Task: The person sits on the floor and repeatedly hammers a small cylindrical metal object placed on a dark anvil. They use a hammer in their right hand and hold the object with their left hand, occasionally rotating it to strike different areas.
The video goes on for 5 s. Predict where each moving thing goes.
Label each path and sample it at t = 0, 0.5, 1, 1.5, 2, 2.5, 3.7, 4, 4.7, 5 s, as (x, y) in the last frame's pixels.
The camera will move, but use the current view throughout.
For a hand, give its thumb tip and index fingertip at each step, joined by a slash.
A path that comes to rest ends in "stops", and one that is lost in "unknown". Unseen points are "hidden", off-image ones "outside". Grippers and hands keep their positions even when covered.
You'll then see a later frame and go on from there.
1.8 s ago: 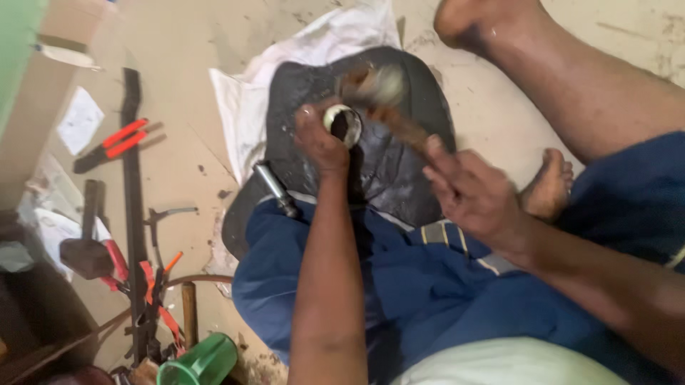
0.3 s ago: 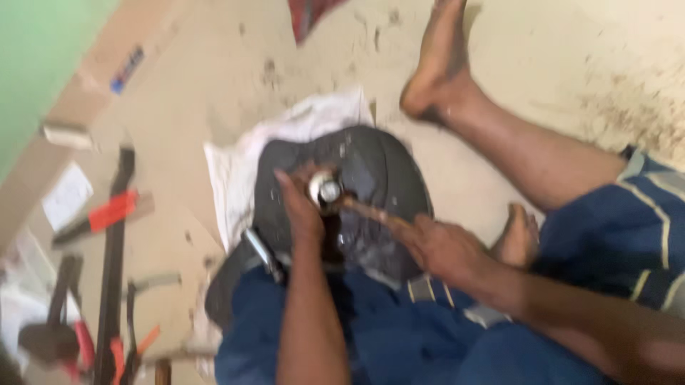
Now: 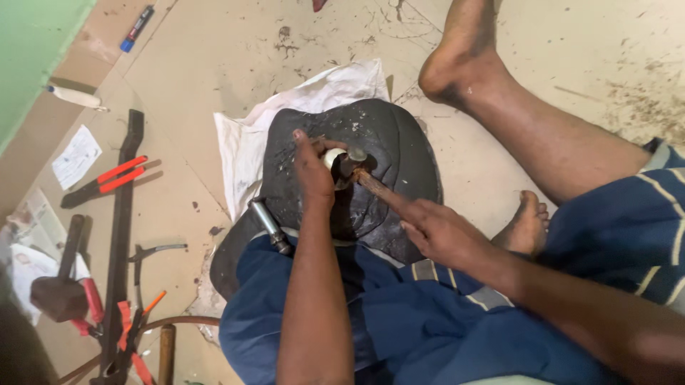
wooden-handled ball-peen hammer: (379, 189) (374, 179) (379, 173) (369, 190) (403, 174) (375, 183) (394, 175) (400, 183) (375, 196) (406, 175)
small silvery metal ring: (337, 167) (332, 162) (338, 152) (332, 165) (340, 163) (334, 157) (344, 156) (340, 169) (335, 176) (342, 165)
left hand: (298, 132)/(339, 142) (295, 128)/(321, 130) (306, 156)/(311, 146) (295, 105)/(329, 107) (304, 142)/(333, 148) (298, 120)/(331, 119) (310, 144)/(338, 150) (307, 154)/(330, 154) (302, 161)/(340, 169) (300, 155)/(333, 161)
right hand: (409, 230)/(391, 190) (409, 212)/(399, 183) (403, 224)/(395, 209) (402, 214)/(387, 182) (419, 215)/(424, 185) (400, 211)/(389, 175) (414, 223)/(408, 213) (429, 224)/(429, 199) (409, 242)/(400, 211) (423, 218)/(425, 192)

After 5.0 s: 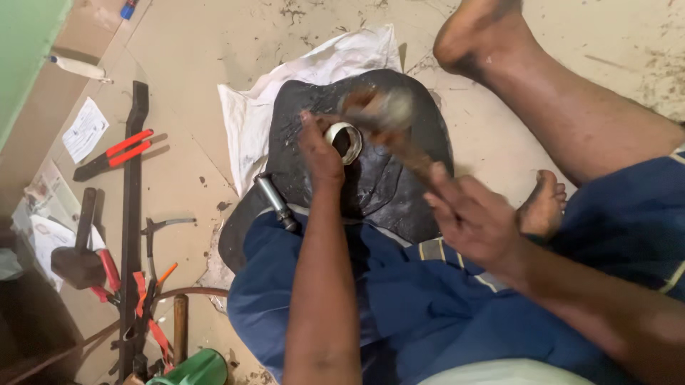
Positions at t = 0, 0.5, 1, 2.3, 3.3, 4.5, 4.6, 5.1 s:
wooden-handled ball-peen hammer: (410, 154) (384, 162) (376, 159) (388, 163) (385, 164) (391, 148) (381, 169) (393, 131)
small silvery metal ring: (344, 142) (335, 137) (328, 138) (341, 130) (338, 137) (341, 136) (335, 145) (338, 122)
left hand: (298, 132)/(335, 138) (297, 97)/(335, 92) (281, 125)/(332, 126) (301, 124)/(335, 126) (304, 117)/(334, 118) (306, 123)/(321, 118) (299, 120)/(325, 115) (325, 121)/(317, 108)
right hand: (428, 200)/(430, 172) (419, 182)/(407, 154) (409, 206)/(397, 176) (418, 209)/(405, 175) (416, 205)/(405, 173) (419, 192)/(412, 177) (415, 206)/(402, 173) (430, 192)/(423, 159)

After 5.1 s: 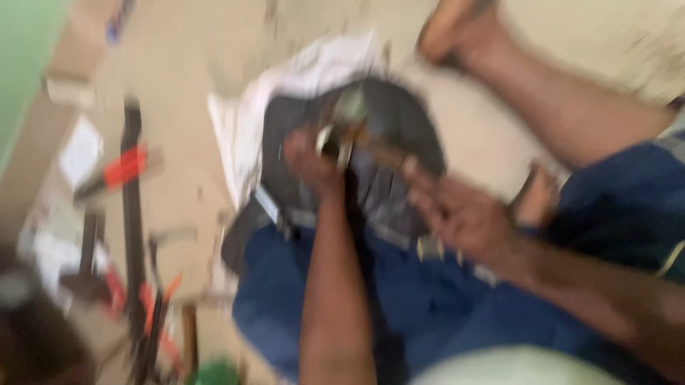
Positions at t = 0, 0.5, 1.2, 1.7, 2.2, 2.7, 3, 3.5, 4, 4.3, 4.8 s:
wooden-handled ball-peen hammer: (385, 153) (380, 181) (375, 190) (387, 166) (386, 176) (405, 147) (394, 151) (389, 172) (406, 137) (409, 148) (431, 238)
small silvery metal ring: (334, 145) (336, 173) (332, 171) (336, 165) (342, 148) (344, 140) (342, 147) (346, 159) (348, 134) (347, 133) (381, 244)
left hand: (321, 146)/(313, 134) (296, 137)/(320, 136) (305, 123)/(321, 122) (309, 144)/(322, 144) (318, 140)/(331, 131) (309, 135)/(331, 134) (317, 144)/(329, 142) (303, 112)/(339, 124) (317, 135)/(331, 130) (320, 137)/(340, 133) (339, 214)/(361, 220)
right hand: (426, 210)/(417, 178) (427, 220)/(417, 186) (419, 217)/(396, 184) (427, 212)/(422, 183) (422, 214)/(403, 184) (427, 194)/(422, 172) (431, 196)/(427, 165) (426, 209)/(414, 176) (429, 217)/(411, 185) (444, 201)/(438, 157) (453, 278)/(439, 225)

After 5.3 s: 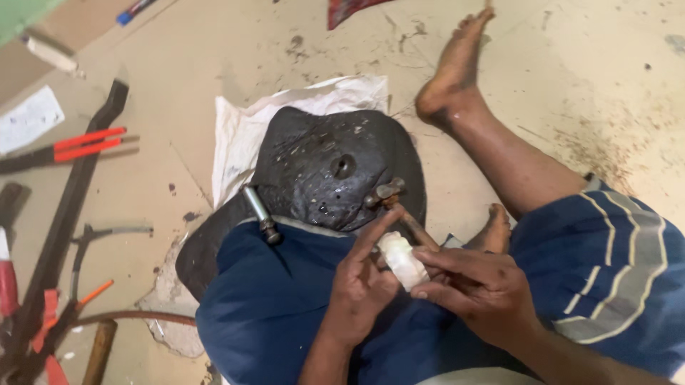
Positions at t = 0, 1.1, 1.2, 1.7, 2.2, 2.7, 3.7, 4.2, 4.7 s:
small silvery metal ring: (402, 261) (367, 242) (357, 232) (347, 243) (346, 238) (360, 222) (448, 300) (441, 301) (446, 295)
left hand: (391, 271)/(393, 213) (328, 223)/(358, 196) (318, 217)/(348, 187) (294, 217)/(349, 214) (301, 208)/(349, 213) (327, 190)/(359, 185) (450, 352)/(414, 257) (456, 357)/(425, 264) (461, 351)/(427, 259)
right hand: (426, 295)/(422, 255) (374, 278)/(372, 210) (373, 269)/(366, 207) (356, 277)/(354, 212) (358, 270)/(358, 203) (372, 250)/(366, 201) (455, 351)/(443, 252) (452, 320)/(435, 273) (468, 310)/(457, 255)

